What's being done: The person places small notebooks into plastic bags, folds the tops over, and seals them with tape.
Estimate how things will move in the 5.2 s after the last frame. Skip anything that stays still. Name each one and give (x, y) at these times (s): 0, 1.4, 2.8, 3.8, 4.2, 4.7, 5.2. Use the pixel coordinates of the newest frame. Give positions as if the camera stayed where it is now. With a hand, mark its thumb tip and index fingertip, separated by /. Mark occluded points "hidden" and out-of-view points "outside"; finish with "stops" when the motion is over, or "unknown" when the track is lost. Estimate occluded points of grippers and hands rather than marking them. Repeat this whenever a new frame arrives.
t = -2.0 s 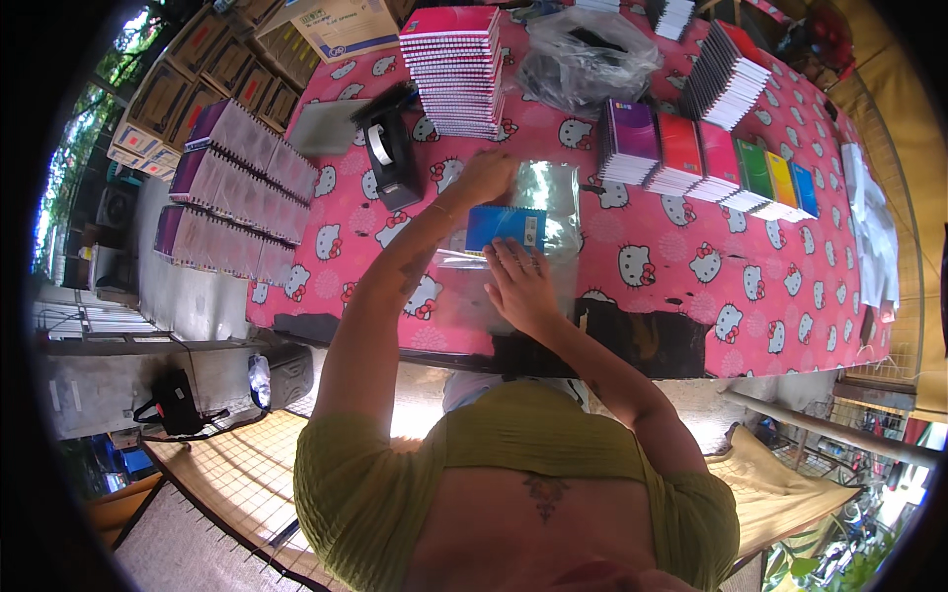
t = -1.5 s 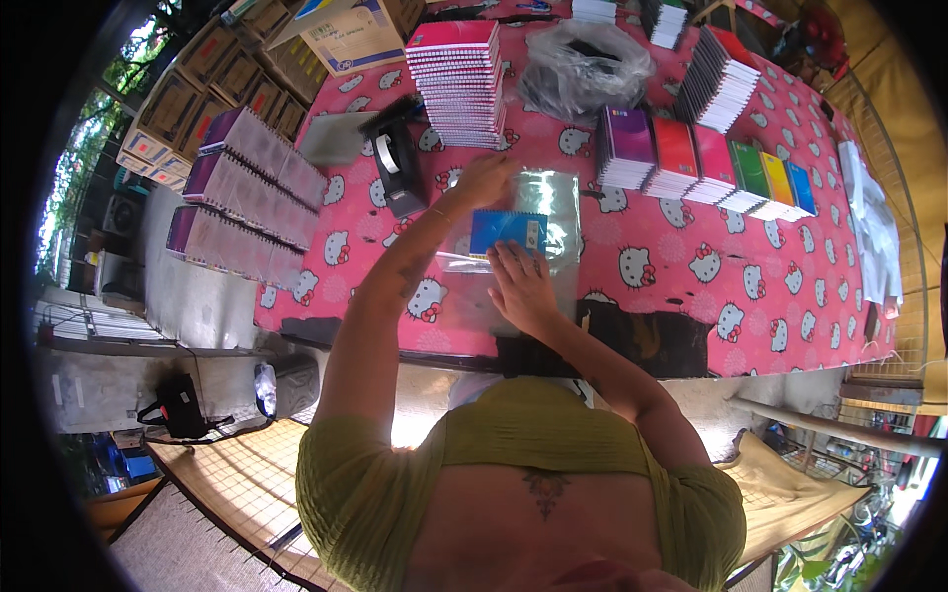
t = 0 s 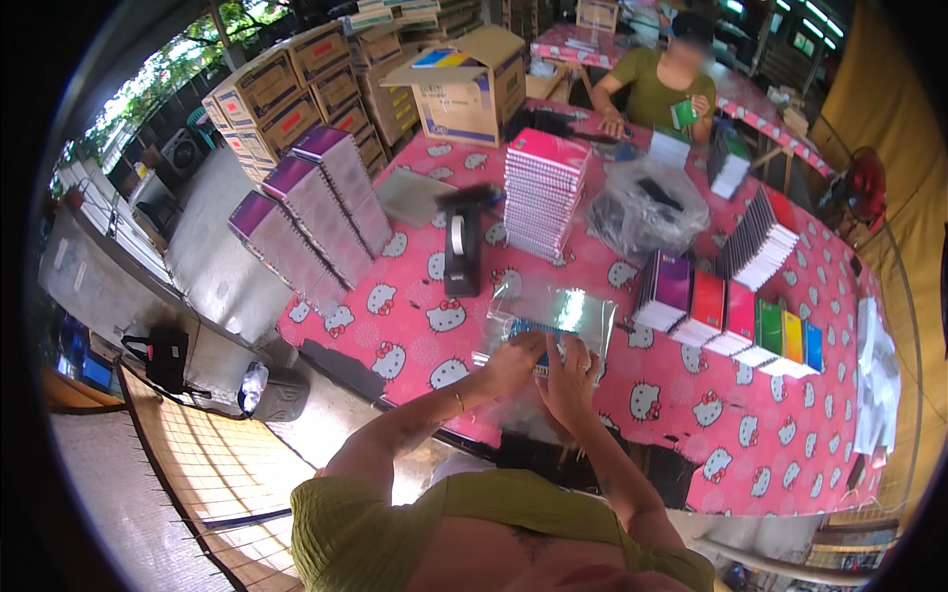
left hand: (534, 357)/(547, 339) (545, 337)/(534, 342) (452, 260)/(454, 261) (531, 324)/(539, 320) (567, 329)/(577, 297) (553, 342)/(555, 319) (555, 342)/(549, 332)
right hand: (543, 372)/(556, 340) (544, 375)/(550, 354) (566, 346)/(569, 329) (569, 360)/(588, 322) (556, 377)/(554, 353) (568, 340)/(566, 318) (567, 349)/(570, 326)

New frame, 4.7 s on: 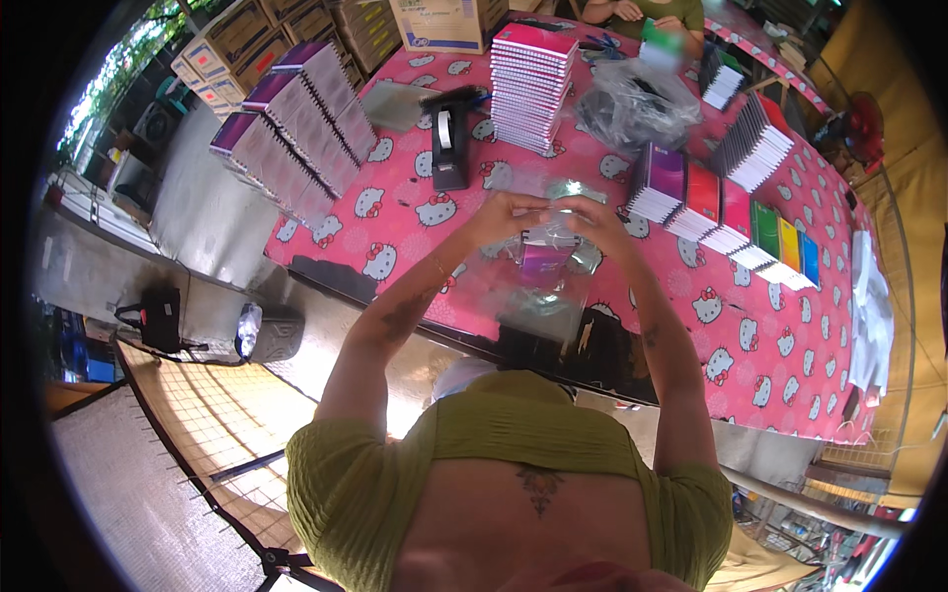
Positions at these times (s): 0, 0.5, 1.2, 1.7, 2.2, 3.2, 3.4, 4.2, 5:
notebook bundle in clear plastic bag: (545, 246) (544, 248) (546, 245) (545, 243) (541, 242) (557, 256) stops
left hand: (544, 226)/(545, 205) (546, 227)/(539, 217) (443, 161)/(441, 159) (447, 177)/(441, 177) (545, 213)/(544, 213) (535, 244)/(527, 213) (537, 221)/(539, 203) (456, 193)/(454, 187) (547, 226)/(555, 223)
right hand: (559, 223)/(556, 202) (559, 233)/(561, 209) (558, 225)/(570, 202) (556, 223)/(568, 201) (555, 222)/(566, 196) (568, 263)/(583, 231) (574, 248)/(575, 230) (538, 254)/(545, 231) (571, 281)/(582, 243)

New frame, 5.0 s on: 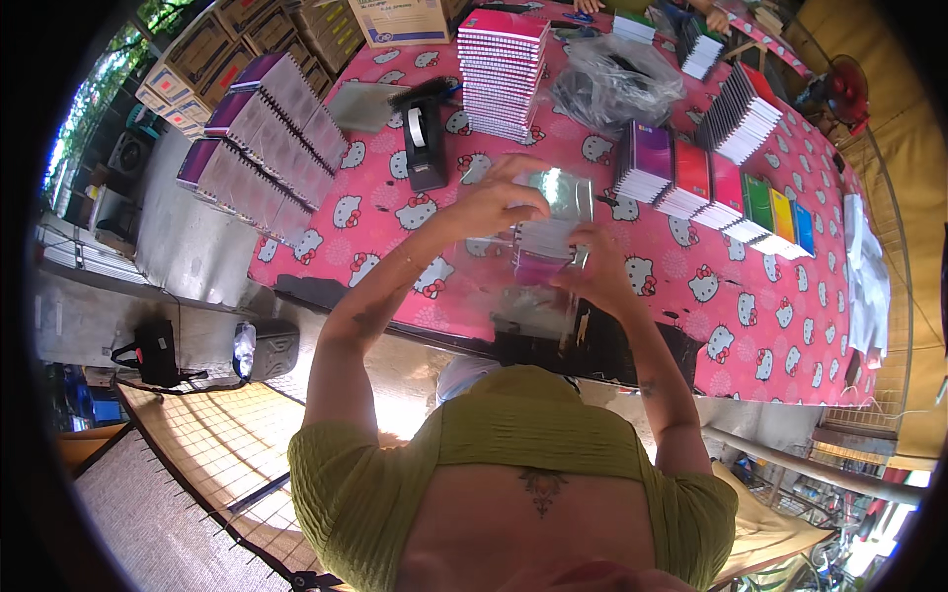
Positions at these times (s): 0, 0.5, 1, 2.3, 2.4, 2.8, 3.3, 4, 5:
notebook bundle in clear plastic bag: (544, 252) (552, 248) (547, 247) (544, 240) (536, 244) (554, 244) (540, 249) (261, 282) (470, 266)
yellow spiral notebook: (782, 215) (782, 215) (782, 215) (782, 215) (782, 215) (782, 215) (782, 215) (782, 215) (803, 224)
left hand: (534, 220)/(542, 217) (551, 212)/(543, 172) (530, 246)/(547, 221) (414, 171)/(418, 174) (403, 183)/(405, 189) (543, 216)/(541, 204) (515, 220)/(525, 201) (263, 275)/(258, 290) (781, 248)/(793, 228)
right hand: (563, 274)/(572, 234) (556, 251)/(558, 221) (552, 255)/(554, 213) (554, 235)/(560, 212) (549, 235)/(555, 212) (552, 236)/(560, 209) (549, 245)/(564, 209) (548, 256)/(546, 234) (802, 261)/(806, 246)

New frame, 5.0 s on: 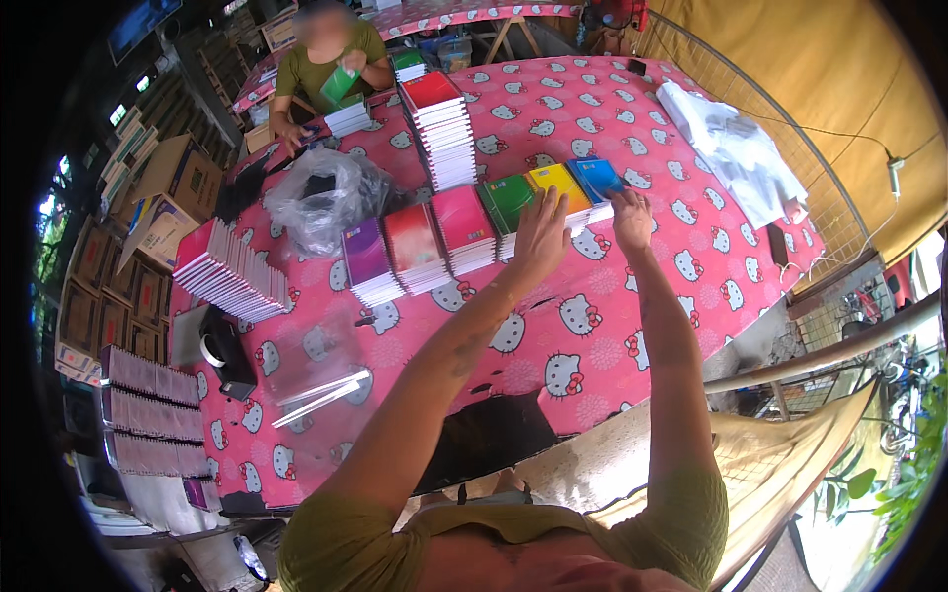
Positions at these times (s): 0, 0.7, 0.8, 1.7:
blue spiral notebook: (597, 179) (548, 345) stops
yellow spiral notebook: (558, 188) (530, 350) (523, 358) (523, 358)
pink spiral notebook: (461, 218) (461, 218) (453, 217) (531, 352)
red spiral notebook: (412, 237) (412, 237) (403, 237) (524, 343)
left hand: (566, 226)/(564, 195) (502, 296)/(496, 287) (441, 271)/(433, 252) (459, 253)/(456, 222)
right hand: (617, 206)/(611, 188) (470, 252)/(463, 220) (460, 255)/(445, 226) (530, 252)/(515, 235)

